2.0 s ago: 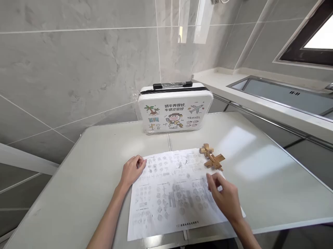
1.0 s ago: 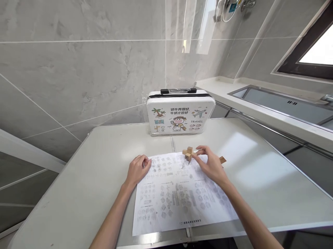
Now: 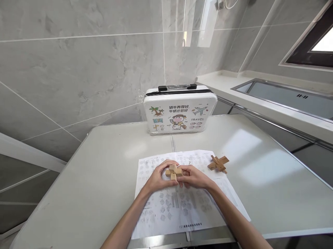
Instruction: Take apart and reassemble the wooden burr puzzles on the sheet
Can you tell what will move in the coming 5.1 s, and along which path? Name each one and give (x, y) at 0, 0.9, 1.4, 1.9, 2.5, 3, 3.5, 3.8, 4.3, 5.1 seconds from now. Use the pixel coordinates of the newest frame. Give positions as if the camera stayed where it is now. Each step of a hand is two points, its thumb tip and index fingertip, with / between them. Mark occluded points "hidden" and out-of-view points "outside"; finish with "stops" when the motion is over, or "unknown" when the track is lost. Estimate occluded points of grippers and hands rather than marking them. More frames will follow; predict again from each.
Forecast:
small light wooden burr puzzle: (174, 172) (173, 166) (172, 163) (172, 163) (171, 163) (171, 165) (171, 166) (171, 167) (170, 171) (151, 162)
left hand: (180, 185)/(180, 167) (179, 176)/(174, 160) (176, 173)/(171, 158) (168, 165)/(169, 162) (163, 161)/(160, 163) (166, 168)/(162, 170) (167, 171)/(166, 157) (171, 180)/(172, 158) (176, 176)/(176, 165) (156, 161)/(153, 156)
right hand: (176, 179)/(175, 180) (178, 168)/(175, 165) (179, 166)/(177, 163) (179, 166)/(177, 163) (180, 167)/(183, 168) (180, 169)/(183, 171) (180, 170)/(182, 170) (180, 171)/(182, 171) (177, 170)/(177, 173) (181, 167)/(181, 173)

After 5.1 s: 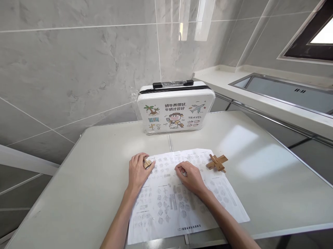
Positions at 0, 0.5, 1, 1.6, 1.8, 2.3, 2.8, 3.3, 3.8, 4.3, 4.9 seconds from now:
darker flat-slat wooden cross puzzle: (217, 163) (217, 163) (217, 163) (218, 160) (211, 156) (189, 169) (182, 173) (169, 160) (171, 162) (173, 165) (170, 170)
left hand: (153, 162)/(149, 158) (160, 166)/(160, 169) (170, 174)/(165, 182) (170, 174)/(165, 182) (170, 174)/(165, 182) (173, 176)/(172, 172) (176, 179)/(177, 175) (165, 167)/(165, 167) (168, 171)/(166, 173) (164, 170)/(162, 155) (176, 181)/(169, 160)
right hand: (179, 168)/(179, 174) (186, 158)/(184, 165) (210, 151)/(201, 156) (205, 154)/(202, 157) (196, 155)/(190, 156) (183, 169)/(181, 171) (180, 173)/(182, 175) (181, 162)/(178, 173) (178, 165)/(181, 176) (181, 165)/(187, 176) (179, 167)/(176, 168)

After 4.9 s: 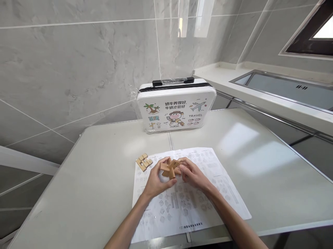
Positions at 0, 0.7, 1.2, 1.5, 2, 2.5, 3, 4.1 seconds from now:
darker flat-slat wooden cross puzzle: (171, 169) (172, 171) (171, 171) (171, 170) (171, 170) (173, 169) (173, 173) (176, 161)
left hand: (177, 180)/(169, 158) (180, 185)/(172, 162) (180, 183)/(171, 161) (178, 180)/(169, 159) (178, 182)/(164, 154) (164, 166)/(173, 163) (165, 174)/(177, 168) (166, 164)/(167, 162)
right hand: (180, 166)/(176, 166) (178, 169)/(177, 171) (179, 167)/(178, 168) (178, 168)/(177, 169) (179, 168)/(177, 169) (180, 166)/(178, 167) (180, 167)/(178, 169) (190, 157)/(188, 160)

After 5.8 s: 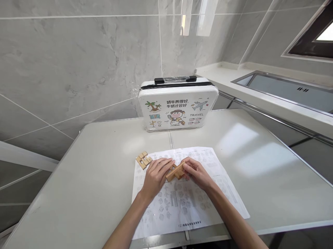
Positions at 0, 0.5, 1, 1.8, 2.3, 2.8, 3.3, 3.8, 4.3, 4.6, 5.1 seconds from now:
darker flat-slat wooden cross puzzle: (175, 172) (176, 170) (176, 170) (180, 170) (181, 171) (182, 171) (176, 163) (176, 165) (175, 165) (174, 168) (171, 168)
left hand: (169, 170)/(175, 161) (169, 170)/(175, 161) (168, 170)/(175, 162) (169, 168)/(175, 162) (170, 168)/(176, 163) (169, 168)/(174, 163) (168, 166)/(168, 170) (170, 168)/(167, 174) (172, 168)/(166, 172) (178, 175)/(173, 165) (172, 168)/(168, 159)
right hand: (184, 164)/(181, 168) (180, 175)/(175, 168) (181, 174)/(176, 168) (183, 171)/(182, 168) (185, 172)/(186, 170) (186, 173)/(185, 169) (188, 159)/(187, 158) (189, 158)/(189, 158) (186, 161)/(187, 158) (186, 164)/(186, 158) (179, 167)/(176, 160)

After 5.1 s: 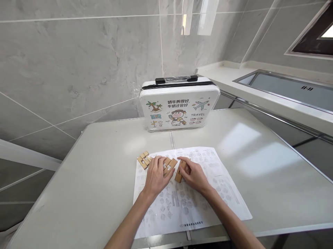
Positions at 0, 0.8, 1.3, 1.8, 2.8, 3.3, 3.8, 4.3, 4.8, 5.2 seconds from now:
darker flat-slat wooden cross puzzle: (172, 167) (170, 164) (162, 161) stops
left hand: (173, 168)/(169, 159) (172, 169)/(173, 157) (171, 172)/(174, 171) (174, 182)/(178, 187) (173, 182)/(177, 187) (173, 182)/(177, 186) (174, 183)/(178, 187) (174, 183)/(178, 187) (174, 183)/(179, 188) (169, 173)/(172, 179)
right hand: (181, 167)/(177, 160) (180, 168)/(174, 164) (181, 169)/(176, 168) stops

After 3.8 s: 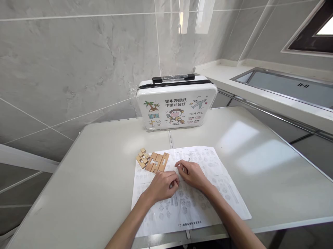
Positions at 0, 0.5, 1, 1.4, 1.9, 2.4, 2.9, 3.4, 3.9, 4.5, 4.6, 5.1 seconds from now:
small light wooden burr puzzle: (143, 158) (143, 158) (143, 158) (143, 158) (143, 158) (146, 157) (142, 155) (143, 156) (173, 174) (176, 170) (177, 169) (180, 165)
left hand: (173, 182)/(177, 187) (173, 183)/(177, 186) (173, 183)/(177, 187) (167, 173)/(171, 179) (157, 165)/(160, 171) (153, 155)/(146, 149) (150, 155)/(141, 148) (152, 155)/(141, 147) (183, 186)/(176, 164) (181, 183)/(174, 159) (180, 180)/(174, 159) (171, 171)/(174, 155)
right hand: (180, 167)/(176, 168) (180, 167)/(177, 168) (180, 166)/(177, 168) (180, 166)/(177, 168) (181, 166)/(177, 168) (181, 166)/(177, 168) (181, 166)/(177, 168) (180, 166)/(177, 168) (180, 169)/(169, 166) (182, 166)/(172, 165) (182, 165)/(173, 165) (187, 155)/(183, 165)

